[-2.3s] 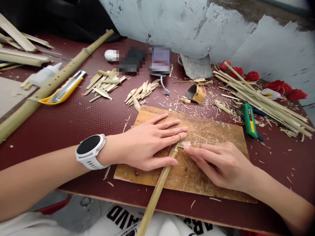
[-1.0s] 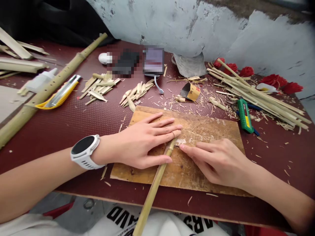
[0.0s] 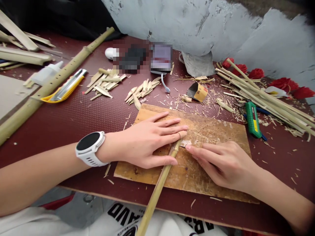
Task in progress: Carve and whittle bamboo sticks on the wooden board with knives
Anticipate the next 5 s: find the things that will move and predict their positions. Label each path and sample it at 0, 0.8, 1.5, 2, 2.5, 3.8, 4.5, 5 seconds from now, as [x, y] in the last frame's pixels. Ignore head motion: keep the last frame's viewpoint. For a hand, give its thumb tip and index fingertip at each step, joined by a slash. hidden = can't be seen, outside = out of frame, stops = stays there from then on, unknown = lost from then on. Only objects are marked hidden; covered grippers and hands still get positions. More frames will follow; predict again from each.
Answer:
wooden-handled carving knife: [184, 147] [184, 147] [184, 147] [182, 148] [182, 147] [181, 148] [184, 149] [202, 157]
right hand: [200, 157]/[187, 149] [200, 158]/[187, 149] [200, 158]/[187, 149] [199, 160]/[185, 150] [200, 160]/[186, 150] [198, 160]/[185, 148] [199, 159]/[189, 151] [196, 163]/[204, 154]

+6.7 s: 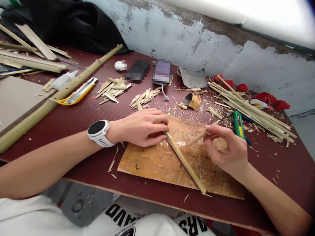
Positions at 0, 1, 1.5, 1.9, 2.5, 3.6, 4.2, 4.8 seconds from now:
short split bamboo stick: [181, 156] [176, 134] [173, 133] [176, 131] [175, 131] [179, 129] [174, 125] [172, 126]
wooden-handled carving knife: [197, 138] [215, 144] [197, 136] [196, 141] [186, 140] [190, 146] [189, 140] [187, 141]
left hand: [165, 137]/[168, 133] [168, 135]/[163, 134] [168, 134]/[162, 135] [168, 136]/[160, 138] [167, 138]/[162, 139] [170, 144]/[183, 132] [166, 160]/[178, 131] [166, 161]/[178, 131]
right hand: [206, 139]/[207, 129] [286, 110]/[227, 151] [199, 120]/[202, 141] [198, 127]/[203, 145] [199, 133]/[203, 148] [195, 137]/[204, 153] [188, 132]/[191, 129] [187, 148]/[186, 144]

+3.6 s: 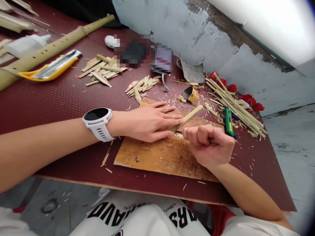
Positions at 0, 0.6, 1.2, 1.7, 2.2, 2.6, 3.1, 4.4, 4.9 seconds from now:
short split bamboo stick: [182, 121] [177, 117] [175, 118] [174, 118] [173, 117] stops
wooden-handled carving knife: [199, 137] [197, 131] [191, 133] [182, 135] [178, 135] [177, 135] [177, 136] [184, 137] [174, 136]
left hand: [173, 135]/[185, 125] [169, 151]/[181, 123] [168, 153]/[180, 124] stops
right hand: [211, 128]/[211, 144] [197, 124]/[198, 121] [191, 140]/[189, 136] [182, 137]/[182, 134] [181, 138]/[176, 129] [181, 139]/[175, 129] [183, 140]/[175, 130] [181, 138]/[186, 136] [180, 140]/[175, 134]

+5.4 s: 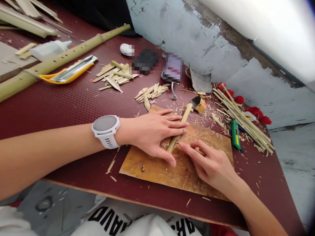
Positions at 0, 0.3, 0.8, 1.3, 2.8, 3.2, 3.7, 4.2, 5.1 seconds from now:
short split bamboo stick: [180, 127] [180, 126] [180, 128] hidden [181, 127] [180, 127] [181, 127] [181, 127] [179, 133]
wooden-handled carving knife: [197, 151] [196, 151] [195, 154] [196, 151] [196, 151] [196, 151] [193, 152] [191, 154] [213, 145]
right hand: [195, 155]/[181, 145] [192, 156]/[179, 145] [194, 157]/[179, 146] [193, 154]/[180, 144] [193, 154]/[180, 145] [192, 153]/[179, 144] [193, 155]/[180, 144] [192, 157]/[180, 145] [205, 145]/[209, 144]

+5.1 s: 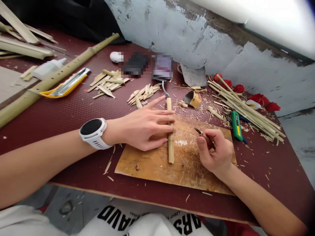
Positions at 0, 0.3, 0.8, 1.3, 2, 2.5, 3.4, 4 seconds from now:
short split bamboo stick: [170, 130] [169, 135] [165, 135] [151, 147] [156, 153] [156, 155] [163, 161] [163, 163]
wooden-handled carving knife: [206, 138] [209, 137] [204, 136] [186, 131] [182, 136] [181, 138] stops
left hand: [166, 139]/[174, 134] [168, 140]/[167, 133] [168, 137]/[169, 135] [170, 137]/[165, 135] [170, 138]/[181, 124] [169, 141]/[183, 125] [171, 155]/[183, 129] [171, 155]/[183, 129]
right hand: [197, 139]/[201, 137] [201, 137]/[204, 133] [199, 138]/[198, 129] [191, 140]/[185, 128] [188, 141]/[179, 130] [186, 144]/[180, 133] stops

